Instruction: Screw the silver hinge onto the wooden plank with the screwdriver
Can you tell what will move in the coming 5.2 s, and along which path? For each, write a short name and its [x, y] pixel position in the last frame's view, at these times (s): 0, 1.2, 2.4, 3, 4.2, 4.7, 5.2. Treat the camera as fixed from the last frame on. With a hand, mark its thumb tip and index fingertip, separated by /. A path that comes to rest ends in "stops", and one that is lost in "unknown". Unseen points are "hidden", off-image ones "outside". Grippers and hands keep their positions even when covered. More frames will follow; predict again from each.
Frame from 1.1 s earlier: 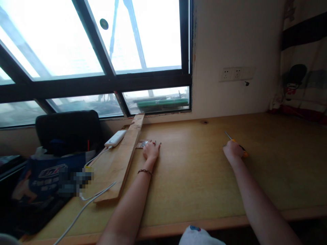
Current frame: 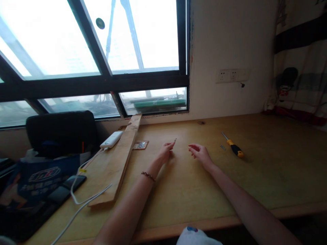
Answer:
small metal screw: [175, 141] [192, 148] hidden hidden hidden hidden hidden
left hand: [175, 142]/[175, 145] [189, 149]/[187, 147] [192, 155]/[191, 152] [192, 155]/[191, 153] [141, 144]/[142, 141] [107, 160]/[108, 162] [111, 159]/[111, 159]

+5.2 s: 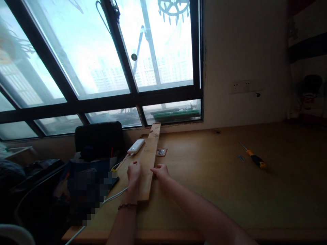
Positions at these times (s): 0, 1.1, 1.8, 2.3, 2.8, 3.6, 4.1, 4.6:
long wooden plank: [148, 159] [202, 155] stops
silver hinge: [162, 152] [162, 152] [162, 152] [164, 150] [190, 155] [198, 157] [201, 153] [196, 141]
small wooden block: [161, 153] [161, 153] [161, 153] [163, 151] [189, 155] [190, 152] [183, 145] [185, 144]
left hand: [139, 162]/[139, 163] [199, 167]/[193, 157] [178, 152]/[176, 148] [168, 151]/[163, 148] [193, 158]/[190, 152] [193, 156]/[194, 159] [187, 148]/[187, 149] [190, 145]/[188, 147]
right hand: [151, 169]/[155, 165] [210, 165]/[206, 162] [210, 149]/[209, 152] [212, 149]/[210, 152] [202, 152]/[202, 153] [199, 156]/[200, 151] [204, 152]/[204, 151] [195, 141]/[197, 140]

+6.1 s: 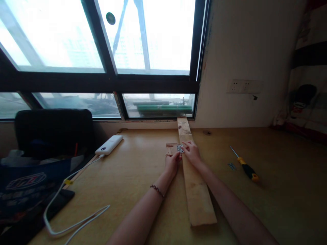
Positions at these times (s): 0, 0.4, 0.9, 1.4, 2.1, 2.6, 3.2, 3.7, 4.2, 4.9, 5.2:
right hand: [184, 147]/[182, 143] [226, 159]/[224, 160] [231, 163]/[229, 165] [226, 162]/[225, 161] [183, 144]/[183, 144] [183, 145]/[182, 144] [184, 146]/[182, 146] [186, 146]/[185, 143] [234, 164]/[232, 165] [235, 165]/[234, 167] [217, 153]/[216, 152]

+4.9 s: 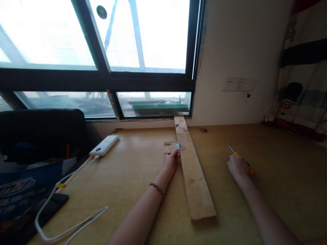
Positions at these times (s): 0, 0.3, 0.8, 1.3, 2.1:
small metal screw: hidden [213, 147] [179, 142] stops
right hand: [231, 160]/[231, 162] [214, 149]/[213, 148] [179, 142]/[179, 141] stops

